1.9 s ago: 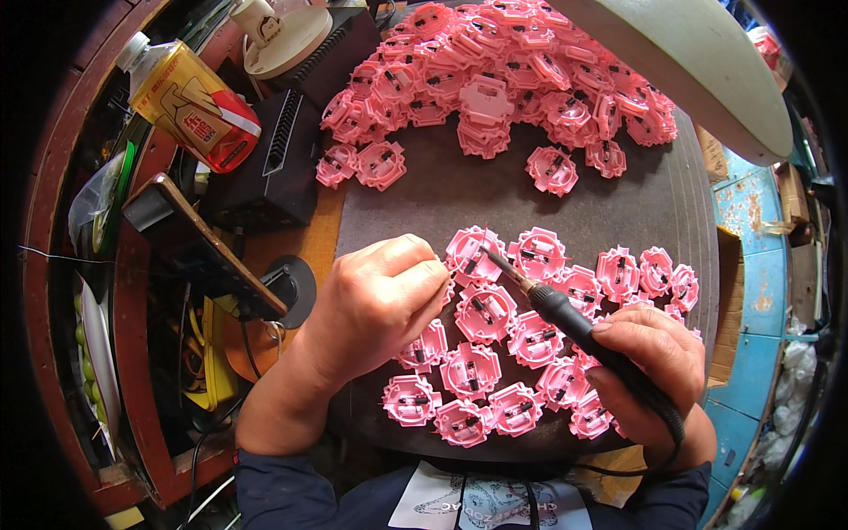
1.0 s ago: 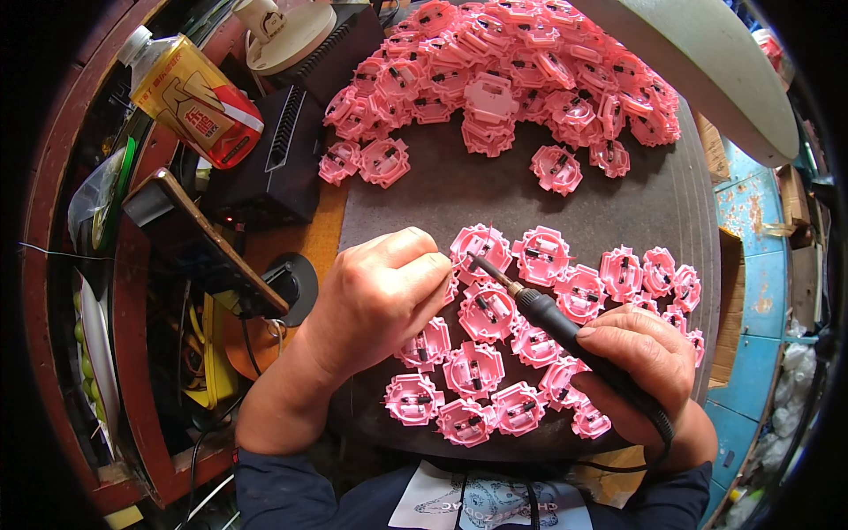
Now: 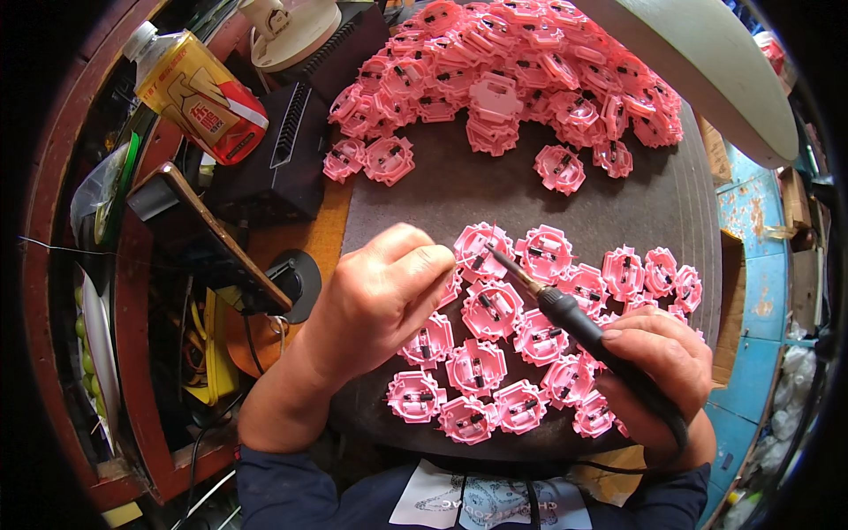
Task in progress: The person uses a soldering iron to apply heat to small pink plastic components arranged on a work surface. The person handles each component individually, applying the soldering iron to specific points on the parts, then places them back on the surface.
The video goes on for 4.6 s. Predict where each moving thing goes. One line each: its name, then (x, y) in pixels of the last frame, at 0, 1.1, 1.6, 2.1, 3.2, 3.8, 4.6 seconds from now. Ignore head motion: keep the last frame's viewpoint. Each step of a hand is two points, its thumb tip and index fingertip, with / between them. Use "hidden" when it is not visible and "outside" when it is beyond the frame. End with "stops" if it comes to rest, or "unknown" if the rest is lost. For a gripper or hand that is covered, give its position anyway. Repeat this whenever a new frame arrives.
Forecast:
black soldering iron: (578, 325) (581, 366) (586, 364) (581, 365) (596, 378) (590, 378) (584, 383)
thin solder wire: (468, 256) (480, 304) (481, 300) (485, 302) (497, 315) (494, 313) (479, 323)
left hand: (446, 277)/(446, 266) (450, 324)/(463, 315) (450, 319)/(462, 312) (462, 320)/(462, 315) (465, 339)/(481, 323) (465, 334)/(481, 321) (446, 343)/(461, 333)
right hand: (583, 378)/(604, 339) (594, 401)/(607, 376) (597, 400)/(613, 373) (595, 401)/(607, 377) (611, 411)/(625, 386) (607, 408)/(619, 386) (604, 413)/(613, 393)

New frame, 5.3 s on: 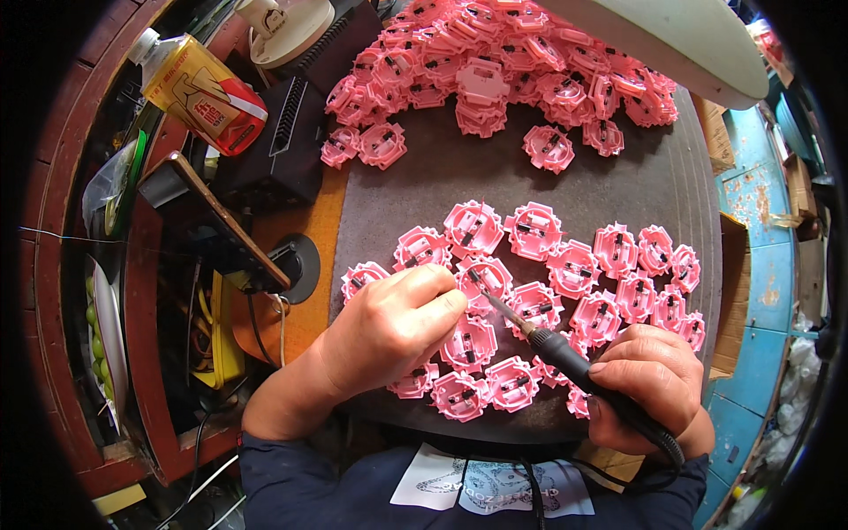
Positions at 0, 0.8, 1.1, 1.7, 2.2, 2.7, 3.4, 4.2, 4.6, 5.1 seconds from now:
black soldering iron: (566, 359) (575, 355) (623, 368) (630, 374) (649, 370) (679, 409) (650, 513) (682, 460) (702, 438) (678, 435)
thin solder wire: (473, 297) (445, 294) (460, 326) (485, 322) (382, 407) (344, 413) hidden hidden hidden hidden
left hand: (448, 318)/(458, 305) (427, 309)/(431, 298) (440, 338)/(444, 327) (455, 341)/(465, 329) (367, 413)/(357, 411) (338, 420)/(333, 420) (349, 346)/(342, 348) (317, 362)/(309, 346) (413, 440)/(410, 430) (552, 407)/(578, 389)
right hand: (584, 391)/(592, 368) (595, 388)/(608, 366) (636, 408)/(657, 385) (645, 409)/(663, 386) (671, 408)/(685, 384) (701, 455)/(707, 423) outside/(668, 522) (685, 486)/(696, 469) (695, 490)/(711, 445) (660, 476)/(684, 452)

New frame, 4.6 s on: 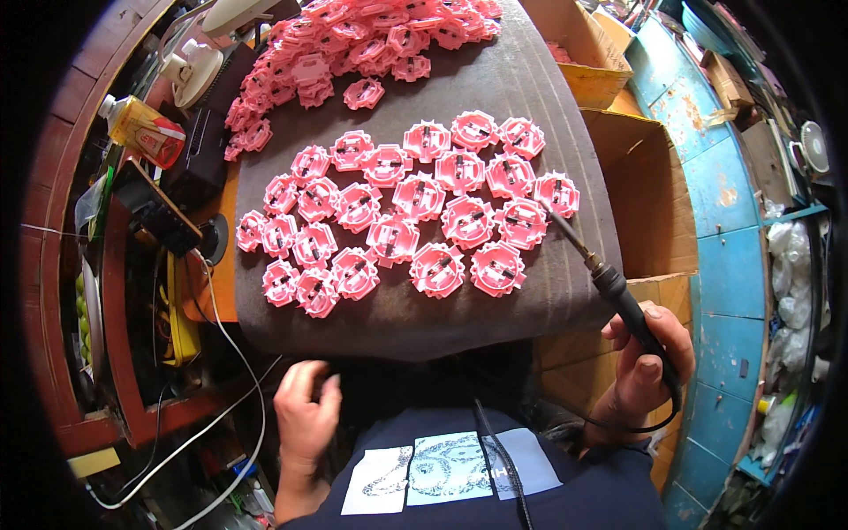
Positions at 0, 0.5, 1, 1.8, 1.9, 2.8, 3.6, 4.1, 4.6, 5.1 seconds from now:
black soldering iron: (621, 301) (584, 304) (556, 301) (467, 268) (472, 261) (483, 282) (465, 285) (542, 353) (520, 369) (522, 368)
pink plastic component: (437, 270) (439, 270) (444, 269) (434, 279) (437, 279) (442, 290) stops
left hand: (331, 379)/(324, 366) (428, 306)/(434, 274) (435, 302)/(440, 272) (438, 315)/(437, 280) (445, 317)/(443, 284) (449, 315)/(450, 298) (444, 320)/(442, 301) (432, 314)/(438, 302) stops
right hand: (643, 371)/(646, 311) (585, 363)/(603, 325) (547, 355)/(555, 338) (452, 321)/(443, 294) (454, 314)/(451, 291) (462, 328)/(461, 313) (450, 332)/(443, 315) (552, 415)/(568, 375) (535, 399)/(534, 378) (538, 400)/(536, 377)

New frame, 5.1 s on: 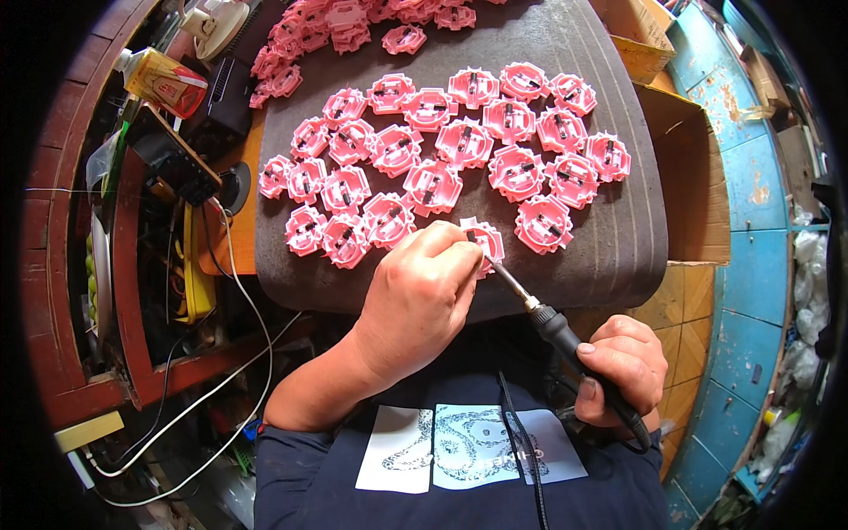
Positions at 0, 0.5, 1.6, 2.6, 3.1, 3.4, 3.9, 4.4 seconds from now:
black soldering iron: (564, 338) (584, 333) (599, 191) (613, 218) (624, 218) (625, 221) (648, 233) (622, 240)
pink plastic component: (543, 224) (543, 224) (547, 230) (548, 233) (549, 236) stops
left hand: (472, 268)/(478, 258) (474, 266)/(477, 257) (471, 267)/(475, 257) (476, 271)/(475, 259) (516, 281)/(527, 254) (546, 283)/(566, 252) (547, 273)/(560, 252) (543, 271)/(555, 255)
right hand: (577, 374)/(580, 348) (592, 378)/(605, 344) (541, 261)/(556, 225) (547, 273)/(565, 252) (561, 271)/(588, 253) (567, 275)/(593, 255) (570, 277)/(601, 264) (554, 284)/(580, 274)

